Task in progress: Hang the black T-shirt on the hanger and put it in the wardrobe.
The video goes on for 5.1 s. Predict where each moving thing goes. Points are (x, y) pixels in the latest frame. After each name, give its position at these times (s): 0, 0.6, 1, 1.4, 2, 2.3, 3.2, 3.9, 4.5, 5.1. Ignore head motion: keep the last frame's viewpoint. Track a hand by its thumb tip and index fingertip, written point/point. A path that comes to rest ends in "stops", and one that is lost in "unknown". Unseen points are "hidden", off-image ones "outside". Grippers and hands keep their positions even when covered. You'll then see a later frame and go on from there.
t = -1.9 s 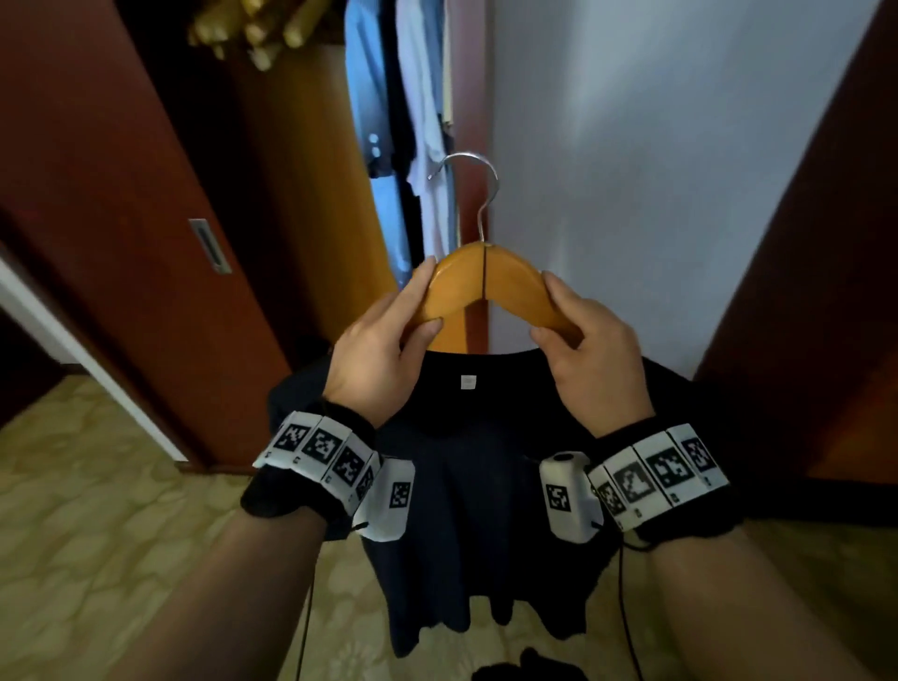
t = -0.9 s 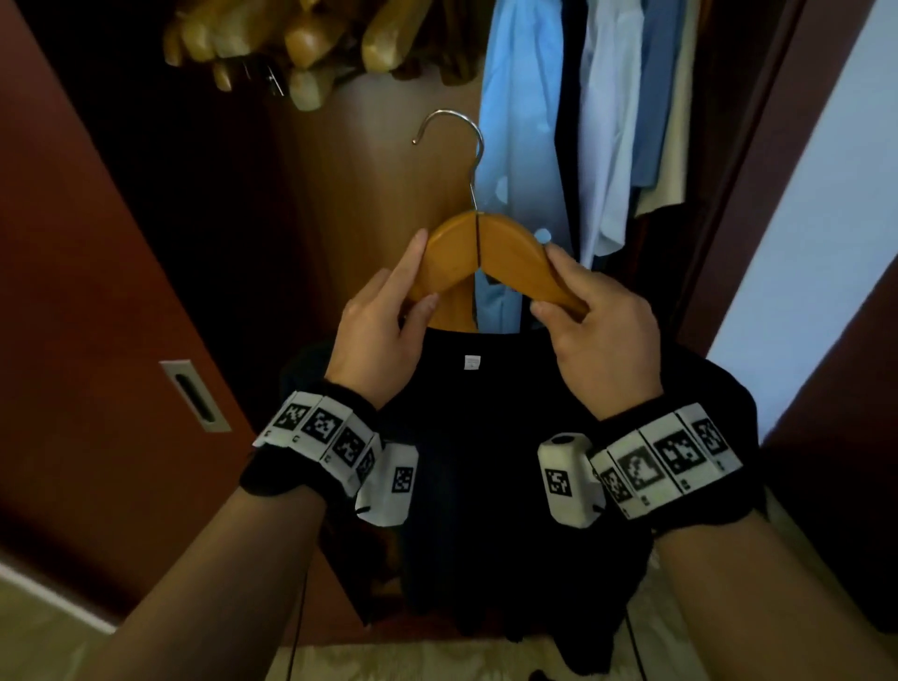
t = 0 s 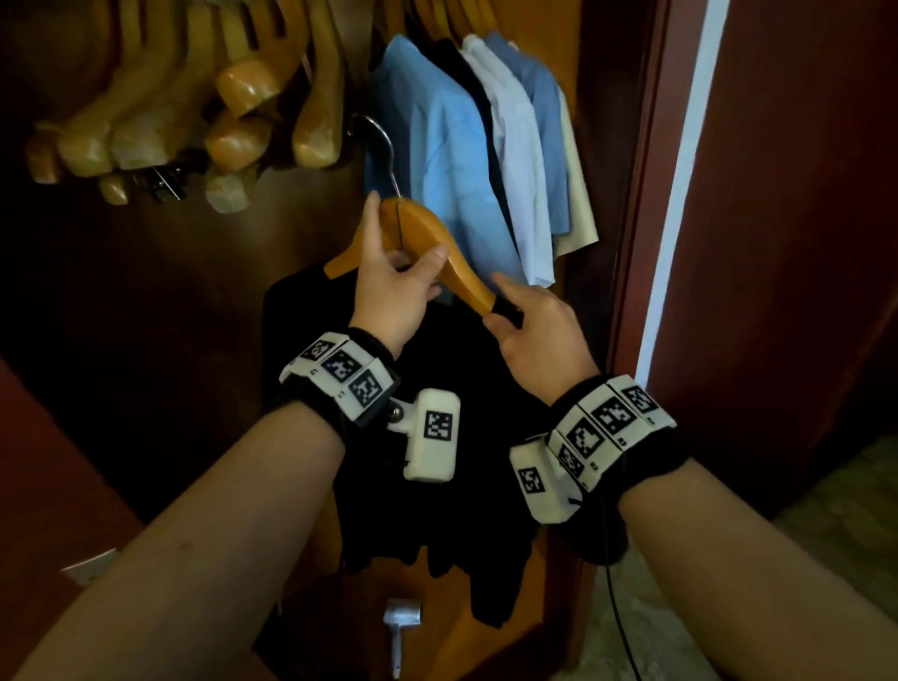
black T-shirt: (435, 449) (463, 426) (465, 364) (456, 332) (384, 273) (379, 271) (363, 289) stops
wooden hanger with centre seam: (407, 229) (428, 144) (416, 75) (389, 34) outside outside outside outside stops
wooden hanger with crossbar: (321, 91) (321, 91) (321, 91) (321, 91) (321, 91) (321, 91) (321, 91) (317, 43) outside (339, 28)
left hand: (441, 250)/(372, 198) (448, 165)/(385, 123) (435, 116)/(401, 77) (423, 90)/(388, 47) (297, 91)/(285, 50) (297, 89)/(267, 41) (256, 45)/(265, 55) (240, 51)/(256, 60) (248, 66)/(249, 41) (373, 127)/(321, 64)
right hand: (488, 318)/(492, 273) (512, 289)/(522, 230) (488, 240)/(501, 180) (469, 220)/(478, 148) (391, 91)/(411, 39) (372, 52)/(384, 15) (328, 55)/(345, 0) (325, 114)/(336, 69) (354, 108)/(363, 41) (437, 239)/(436, 135)

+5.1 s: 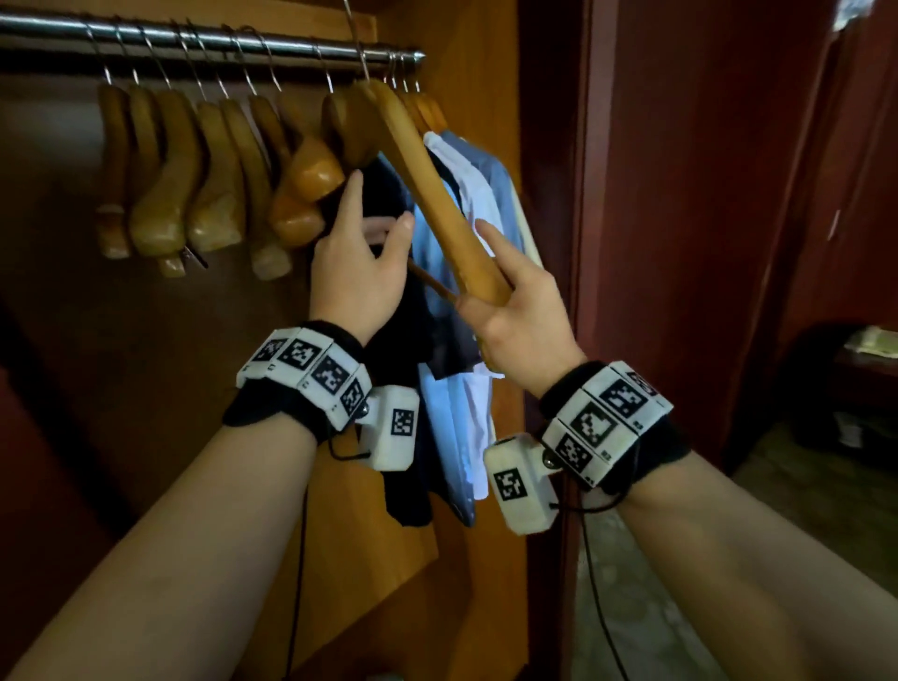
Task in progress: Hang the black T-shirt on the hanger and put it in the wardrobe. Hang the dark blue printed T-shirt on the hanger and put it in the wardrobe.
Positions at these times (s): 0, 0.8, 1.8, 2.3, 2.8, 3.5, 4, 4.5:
wooden hanger with crossbar: (404, 154) outside outside hidden hidden hidden hidden hidden
left hand: (405, 215)/(354, 167) outside outside unknown
right hand: (464, 297)/(464, 222) outside outside unknown

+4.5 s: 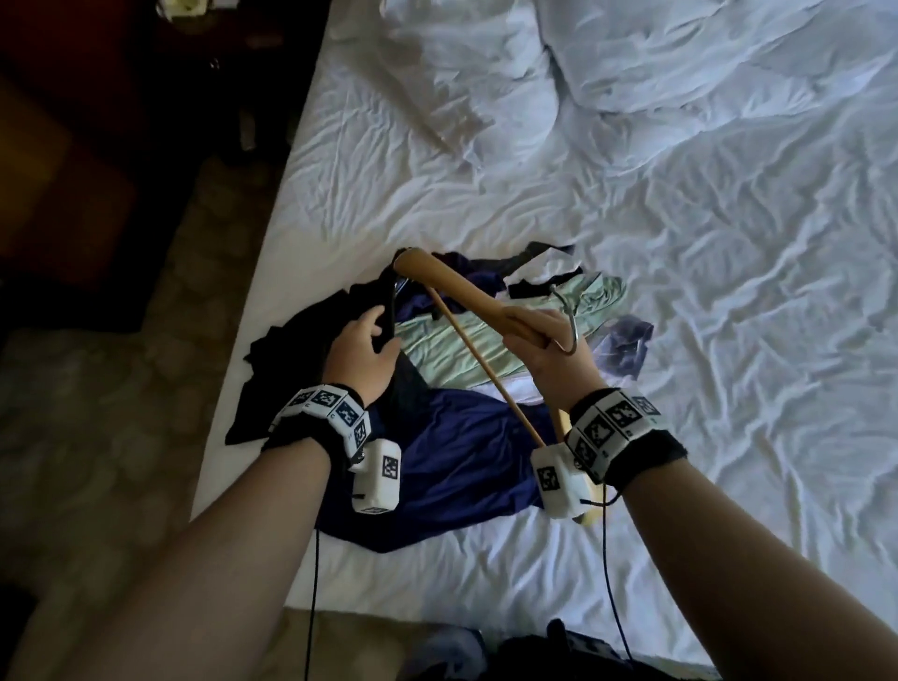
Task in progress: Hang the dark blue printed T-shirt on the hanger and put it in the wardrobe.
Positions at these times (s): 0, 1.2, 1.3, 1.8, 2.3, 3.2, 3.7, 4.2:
wooden hanger with crossbar: (512, 323) (647, 404) (651, 405) (653, 405) (652, 406) (649, 316) (792, 96) outside
dark blue printed T-shirt: (442, 463) (442, 463) (442, 463) (439, 457) (435, 457) (529, 318) (625, 246) (602, 414)
left hand: (398, 336)/(382, 308) (571, 458)/(561, 420) (575, 459)/(563, 414) (569, 448)/(556, 408) (560, 454)/(554, 408) (580, 226)/(590, 173) (670, 58)/outside (644, 216)/(629, 59)
right hand: (507, 341)/(497, 315) (639, 413)/(643, 402) (646, 414)/(652, 403) (644, 413)/(644, 397) (644, 414)/(647, 398) (619, 321)/(617, 319) (710, 120)/(696, 86) outside

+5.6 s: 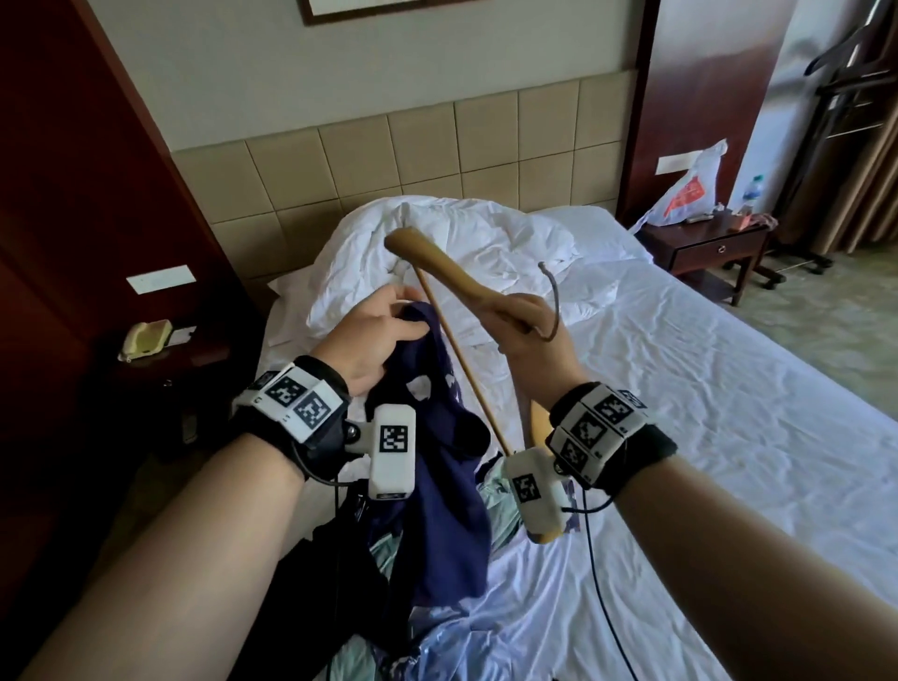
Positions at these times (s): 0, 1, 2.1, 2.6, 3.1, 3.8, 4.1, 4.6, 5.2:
wooden hanger with crossbar: (491, 302) (488, 279) (467, 268) (488, 256) (510, 317) (526, 318) (529, 319) (526, 335) (549, 297)
dark blue printed T-shirt: (435, 463) (458, 457) (464, 462) (457, 448) (422, 493) (467, 455) (488, 464) (486, 468) (474, 473)
left hand: (423, 327)/(429, 305) (435, 337)/(444, 320) (418, 382)/(409, 385) (397, 421)/(389, 434) (328, 373)/(333, 392) (336, 293)/(352, 308) (345, 311)/(363, 324) (339, 328)/(358, 329) (377, 307)/(393, 307)
right hand: (482, 316)/(474, 309) (487, 293)/(473, 293) (469, 280)/(462, 299) (500, 272)/(492, 288) (520, 329)/(511, 346) (539, 333)/(531, 346) (544, 335)/(531, 344) (534, 348)/(523, 353) (549, 297)/(544, 288)

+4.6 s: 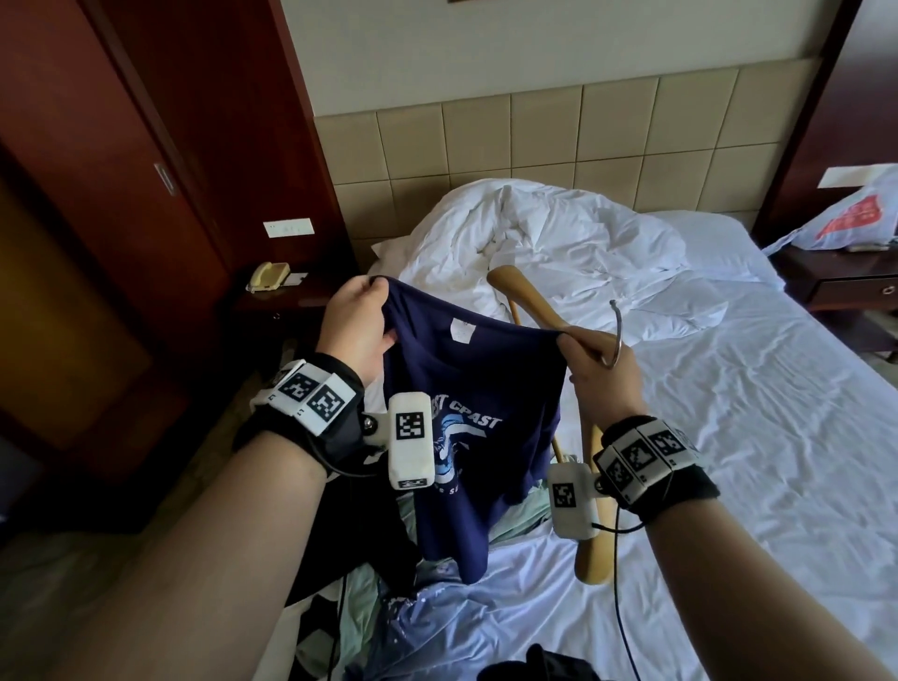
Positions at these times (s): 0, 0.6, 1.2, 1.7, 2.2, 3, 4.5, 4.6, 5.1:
wooden hanger with crossbar: (556, 323) (577, 287) (595, 187) (531, 239) (535, 323) (576, 378) (631, 595) (629, 591) (569, 497)
dark blue printed T-shirt: (470, 428) (454, 427) (464, 440) (449, 398) (474, 410) (514, 541) (527, 567) (530, 568) (543, 531)
left hand: (383, 281)/(397, 285) (422, 270)/(435, 272) (431, 276)/(444, 285) (370, 193)/(381, 191) (370, 246)/(381, 241) (440, 368)/(443, 368) (531, 569)/(529, 583) (542, 566)/(540, 576) (552, 490)/(552, 497)
right hand: (563, 338)/(548, 340) (579, 287)/(571, 276) (640, 161)/(624, 121) (560, 220)/(530, 209) (543, 315)/(538, 295) (579, 371)/(578, 356) (628, 600)/(629, 594) (616, 593)/(610, 582) (555, 530)/(554, 523)

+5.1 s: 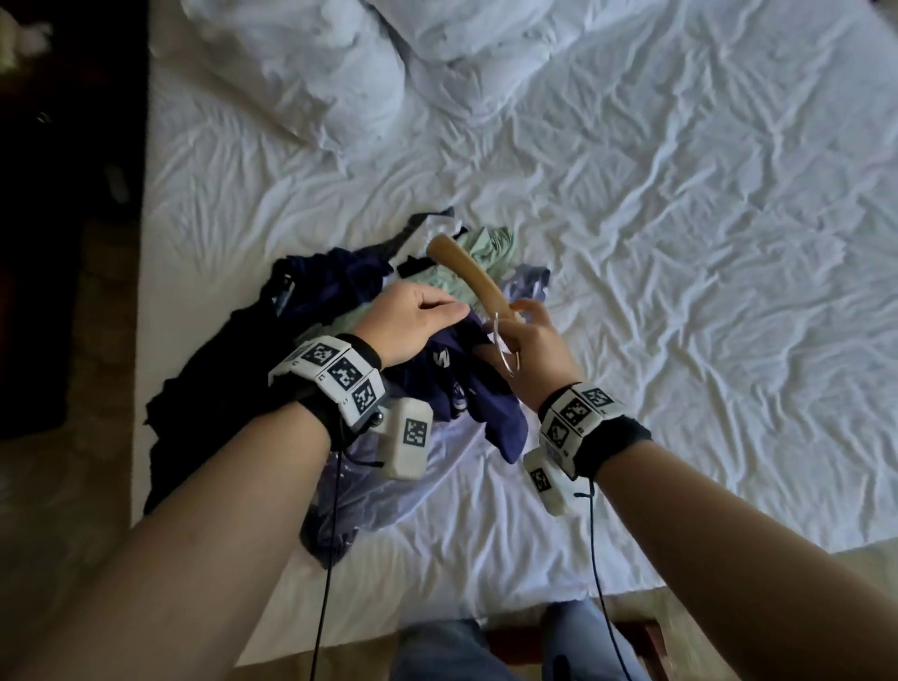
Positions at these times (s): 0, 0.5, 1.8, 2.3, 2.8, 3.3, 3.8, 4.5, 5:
wooden hanger with crossbar: (494, 303) (428, 121) outside hidden hidden outside outside outside outside
dark blue printed T-shirt: (456, 376) (125, 357) hidden hidden hidden hidden outside hidden hidden
left hand: (466, 305)/(468, 313) (126, 115)/(151, 145) unknown
right hand: (479, 351)/(479, 340) (418, 178)/(407, 167) outside unknown

